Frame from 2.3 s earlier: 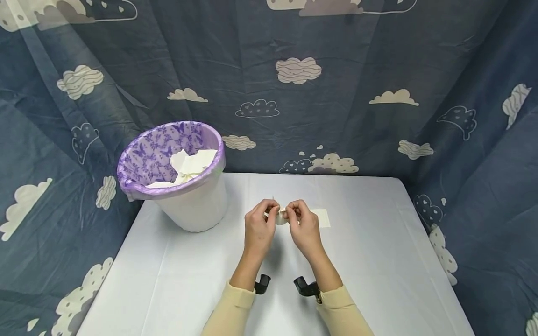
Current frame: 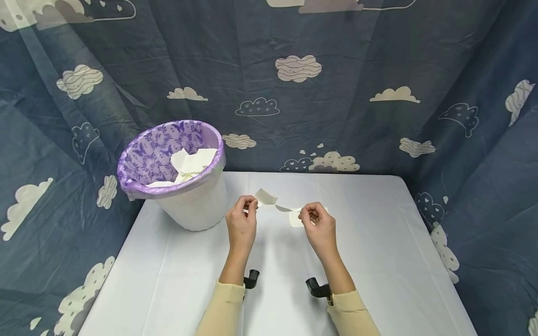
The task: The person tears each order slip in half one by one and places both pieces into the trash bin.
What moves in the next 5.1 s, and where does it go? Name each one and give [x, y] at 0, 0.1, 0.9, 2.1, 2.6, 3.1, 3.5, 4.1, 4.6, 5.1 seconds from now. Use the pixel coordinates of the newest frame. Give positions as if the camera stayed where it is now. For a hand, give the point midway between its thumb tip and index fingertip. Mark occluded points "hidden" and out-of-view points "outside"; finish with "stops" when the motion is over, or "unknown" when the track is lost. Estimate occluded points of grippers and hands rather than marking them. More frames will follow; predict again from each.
white paper order slip: [286, 209] [286, 208] [307, 201] [260, 163] [226, 149] [204, 146] [198, 143] hidden hidden hidden
torn half of white order slip: hidden hidden [257, 196] [227, 169] [194, 159] [179, 157] [182, 159] [182, 160] [182, 160] hidden
left hand: [264, 200] [263, 199] [258, 199] [231, 177] [201, 164] [186, 162] [182, 163] [184, 163] [187, 162] [208, 163]
right hand: [310, 211] [311, 210] [319, 208] [273, 172] [240, 158] [218, 154] [207, 156] [203, 160] [209, 159] [227, 162]

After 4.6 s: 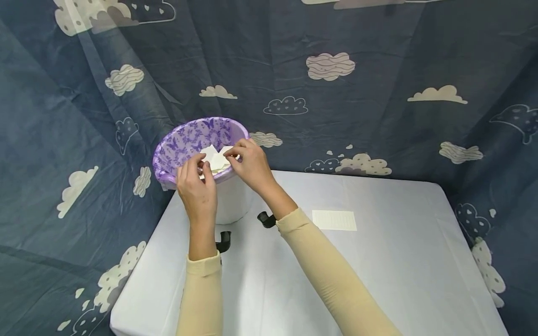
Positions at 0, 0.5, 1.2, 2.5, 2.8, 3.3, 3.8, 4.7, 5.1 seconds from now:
left hand: [215, 159] [234, 160] [284, 180] [320, 207] [323, 210] [328, 212] [332, 213] stops
right hand: [235, 156] [252, 160] [301, 183] [346, 209] [347, 210] [346, 211] [344, 212] stops

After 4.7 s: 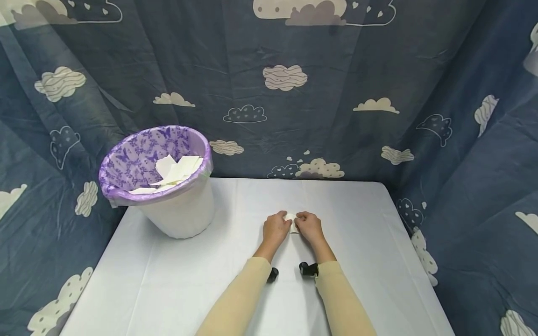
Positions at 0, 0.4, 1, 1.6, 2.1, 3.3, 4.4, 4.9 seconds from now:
white paper order slip: [293, 223] [292, 223] [293, 227] [289, 214] [284, 210] [273, 199] stops
left hand: [296, 215] [297, 216] [297, 217] [294, 209] [288, 206] [279, 206] [276, 203] [274, 203]
right hand: [305, 216] [303, 216] [304, 217] [299, 209] [295, 206] [283, 207] [286, 205] [290, 204]

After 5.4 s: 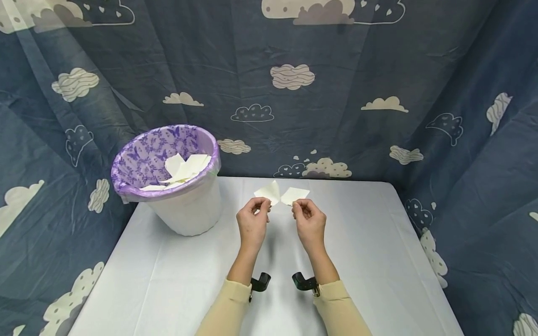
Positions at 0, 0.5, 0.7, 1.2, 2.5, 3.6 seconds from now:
white paper order slip: [282, 196] [282, 196] [283, 196] [299, 197] [258, 158] [174, 161]
torn half of white order slip: hidden hidden hidden [261, 193] [214, 163] [152, 160]
left hand: [277, 200] [275, 201] [274, 201] [269, 201] [223, 174] [168, 165]
right hand: [301, 203] [304, 204] [304, 204] [308, 204] [267, 167] [188, 160]

